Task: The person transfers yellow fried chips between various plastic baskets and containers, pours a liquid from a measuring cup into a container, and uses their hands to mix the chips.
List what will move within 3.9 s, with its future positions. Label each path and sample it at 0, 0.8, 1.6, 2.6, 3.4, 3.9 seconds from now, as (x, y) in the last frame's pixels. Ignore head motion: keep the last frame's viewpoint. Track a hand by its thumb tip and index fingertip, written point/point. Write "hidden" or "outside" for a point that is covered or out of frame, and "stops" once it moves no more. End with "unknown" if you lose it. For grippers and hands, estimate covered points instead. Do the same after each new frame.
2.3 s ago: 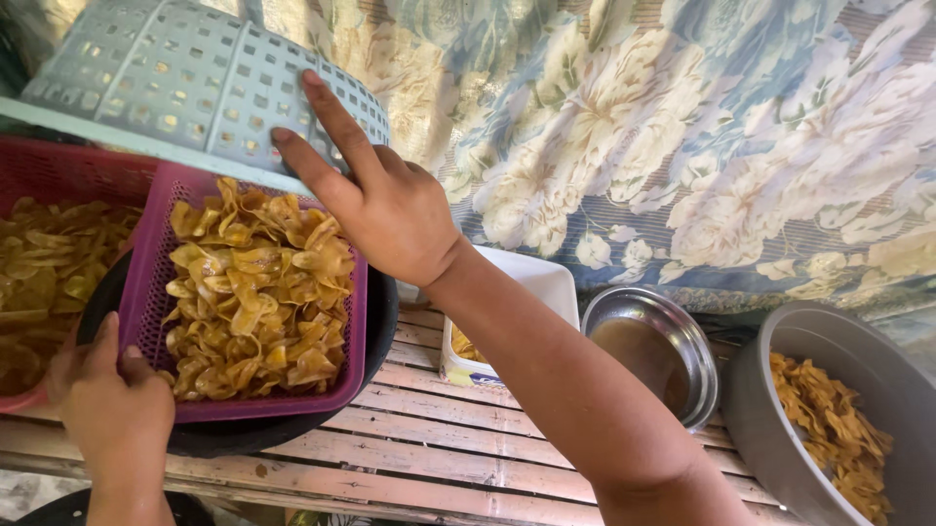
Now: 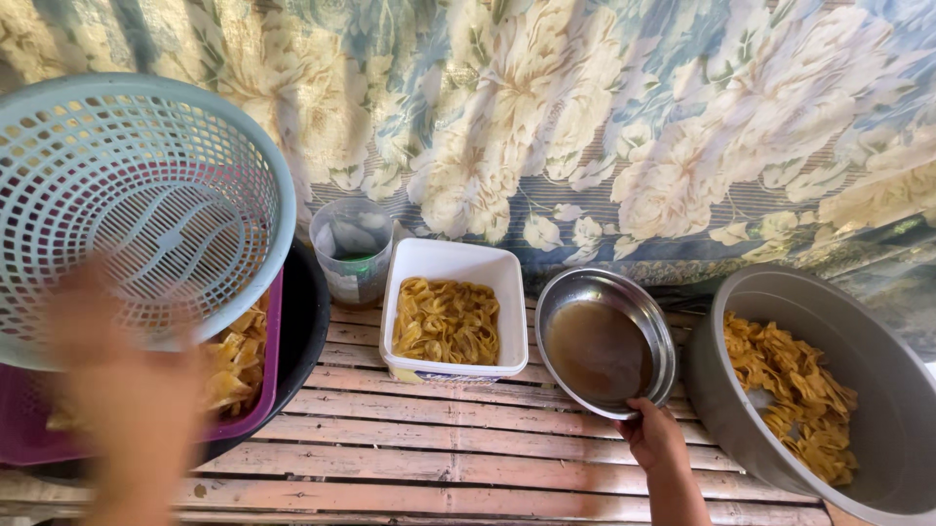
stainless steel bowl: (604, 342) (623, 282) (534, 218) (494, 190) (479, 157) (437, 161)
clear plastic measuring cup: (352, 253) (352, 253) (404, 303) (399, 317) stops
white square plastic tub: (453, 310) (510, 332) stops
batch of yellow fried chips: (446, 321) (498, 342) stops
left hand: (181, 306)/(117, 274) (451, 340)/(431, 327) (385, 334)/(401, 316) (381, 345)/(390, 333) (391, 337)/(389, 333) (393, 337)/(389, 334)
right hand: (634, 398)/(632, 395) (682, 337)/(673, 334) (613, 256)/(605, 257) (564, 226)/(563, 210) (553, 217)/(562, 179) (535, 237)/(555, 183)

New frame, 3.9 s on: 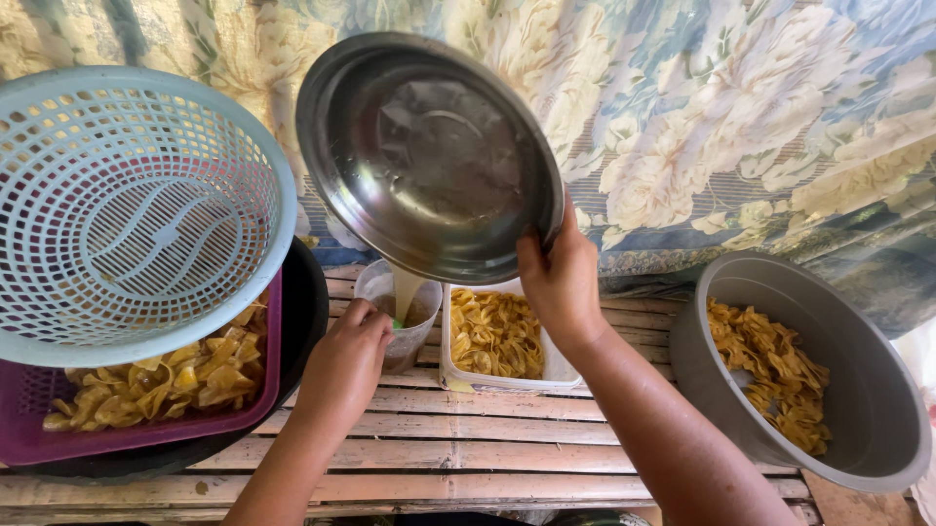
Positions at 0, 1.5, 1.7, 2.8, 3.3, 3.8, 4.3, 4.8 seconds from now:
light blue plastic colander: (135, 216) (135, 216) (135, 216) (305, 201) (605, 294) (600, 314) (672, 325) (606, 324)
stainless steel bowl: (430, 158) (622, 287) (595, 295) (612, 326) (612, 326) hidden hidden hidden
clear plastic measuring cup: (398, 313) (368, 279) stops
white square plastic tub: (506, 332) (496, 326) (470, 319) (474, 317) (474, 317) (452, 322) (539, 276) (694, 239)
batch of yellow fried chips: (494, 333) (484, 338) (462, 332) (474, 330) (474, 330) (446, 333) (509, 290) (663, 273)
left hand: (390, 335)/(385, 332) (432, 334)/(424, 298) (407, 333)/(398, 302) (231, 273)/(125, 219) (468, 285)/(437, 243) (390, 338)/(388, 326) (450, 309)/(439, 269) (535, 312)/(518, 279)
right hand: (530, 232)/(548, 177) (635, 348)/(629, 346) (614, 357)/(606, 356) (644, 404)/(618, 390) (655, 371)/(679, 351) (642, 390)/(679, 382) (604, 332)/(620, 294) (718, 295)/(718, 252)

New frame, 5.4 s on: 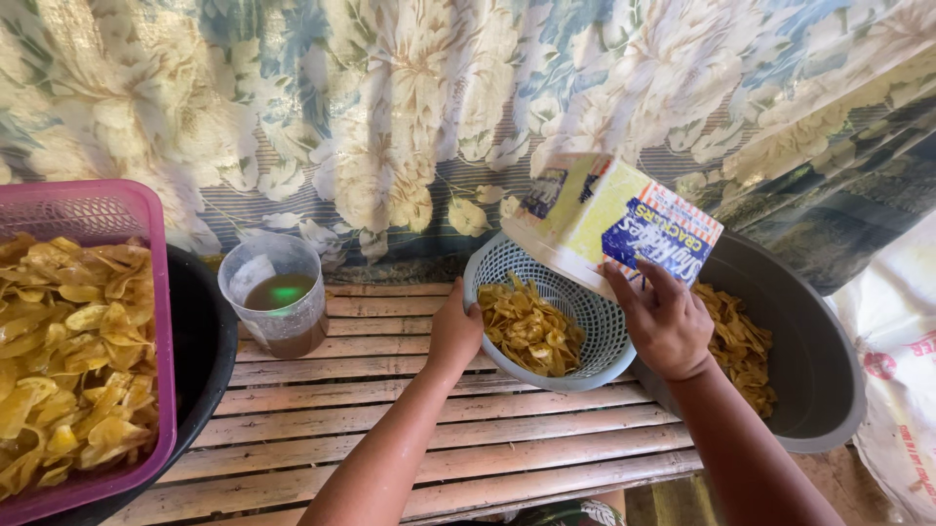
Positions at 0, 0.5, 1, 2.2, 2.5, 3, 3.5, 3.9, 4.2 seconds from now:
white square plastic tub: (611, 226) (622, 247) (631, 247) (387, 347) (380, 329) (380, 329) (380, 329) (389, 325) (394, 329)
left hand: (475, 305)/(459, 277) (477, 306)/(460, 277) (477, 311)/(464, 281) (284, 320)/(320, 322) (290, 347)/(290, 334) (304, 351)/(287, 327) (317, 359)/(294, 334) (343, 362)/(313, 332) (335, 333)/(303, 299)
right hand: (637, 280)/(610, 260) (655, 292)/(622, 271) (668, 302)/(633, 281) (451, 359)/(461, 316) (571, 277)/(580, 255) (678, 320)/(692, 328) (642, 316)/(668, 303) (645, 345)/(665, 304) (652, 346)/(670, 308)

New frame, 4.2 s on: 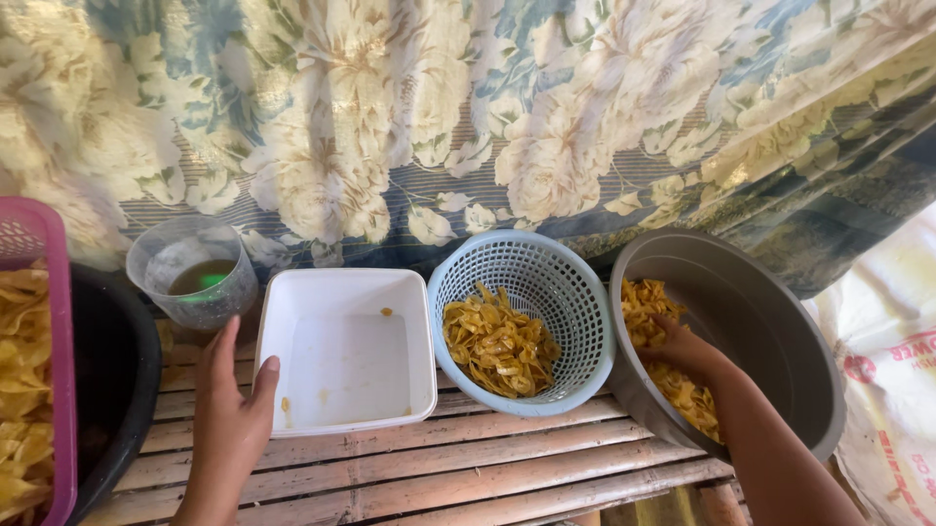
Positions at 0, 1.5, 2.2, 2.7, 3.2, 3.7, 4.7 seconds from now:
left hand: (272, 361)/(234, 322) (274, 370)/(270, 315) (269, 376)/(264, 322) stops
right hand: (631, 355)/(649, 313) (427, 285)/(423, 266) (621, 336)/(646, 325) (623, 302)/(622, 287) (528, 324)/(507, 311) (432, 305)/(431, 293) (620, 350)/(633, 328)

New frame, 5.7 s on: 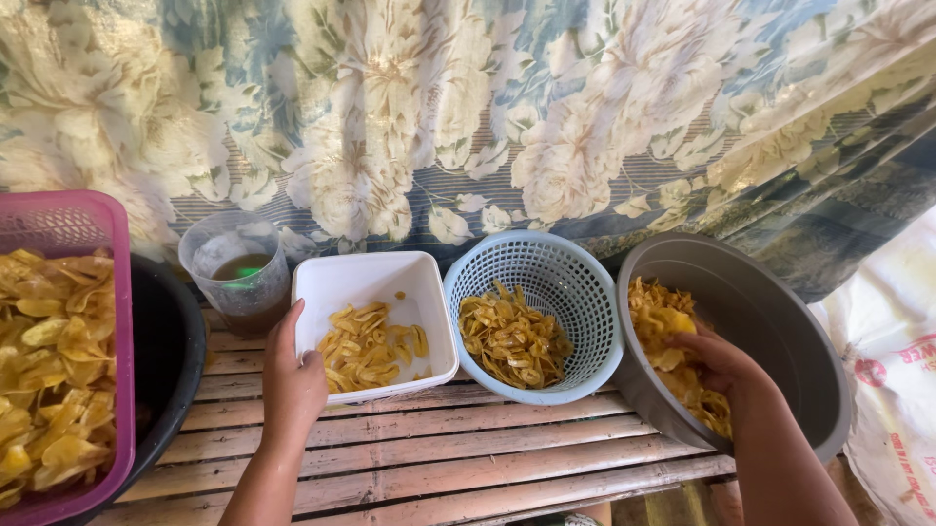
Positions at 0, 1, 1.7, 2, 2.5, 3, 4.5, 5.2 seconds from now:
clear plastic measuring cup: (237, 270) (237, 270) (237, 270) (237, 270) (254, 283) (251, 279) (258, 289) (255, 292)
green plastic scoop: (247, 273) (247, 273) (247, 273) (247, 273) (238, 276) (241, 280) (389, 298) (269, 271)
handful of yellow fried chips: (667, 336) (725, 298) (367, 342) (367, 342) hidden hidden hidden hidden
left hand: (309, 352)/(301, 302) (314, 356)/(304, 305) (326, 331)/(311, 304) (216, 259)/(196, 234) (200, 252)/(200, 249) (201, 248)/(209, 250) (203, 255)/(210, 253) (206, 257)/(213, 257)
right hand: (672, 340)/(668, 324) (725, 291)/(710, 293) (373, 322)/(373, 274) (375, 290)/(372, 275) (255, 281)/(243, 275) (261, 304)/(275, 306) (445, 293)/(431, 286) (330, 263)/(310, 248)

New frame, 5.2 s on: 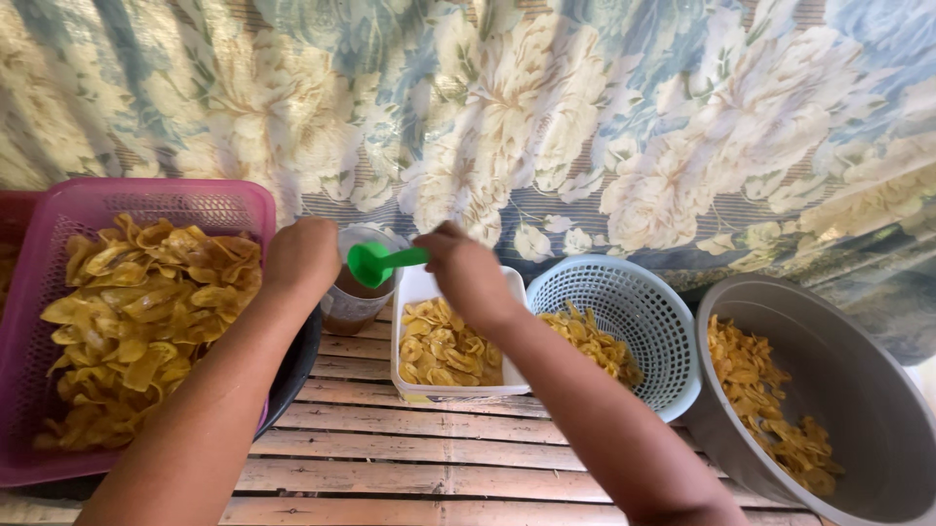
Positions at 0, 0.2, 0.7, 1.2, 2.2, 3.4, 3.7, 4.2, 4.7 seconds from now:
clear plastic measuring cup: (357, 281) (354, 281) (360, 278) (360, 279) (352, 283) (349, 275) (348, 275) (345, 278) (343, 261)
white square plastic tub: (458, 333) (458, 333) (458, 333) (458, 333) (458, 333) (458, 333) (458, 333) (464, 335) (461, 311)
green plastic scoop: (380, 263) (360, 277) (371, 272) (437, 266) (363, 277) (470, 310) (412, 231) (346, 264) (346, 264)
left hand: (322, 245)/(327, 245) (325, 246)/(328, 246) (326, 246)/(329, 242) (324, 244)/(329, 242) (322, 243)/(328, 242) (309, 240)/(311, 235) (305, 235)/(309, 235) (309, 217)/(312, 215) (398, 317)/(389, 294)
right hand: (433, 261)/(416, 246) (384, 275)/(379, 265) (428, 262)/(417, 255) (512, 270)/(501, 262) (391, 269)/(374, 254) (511, 335)/(498, 315) (482, 248)/(468, 227) (497, 291)/(496, 267) (527, 343)/(548, 300)

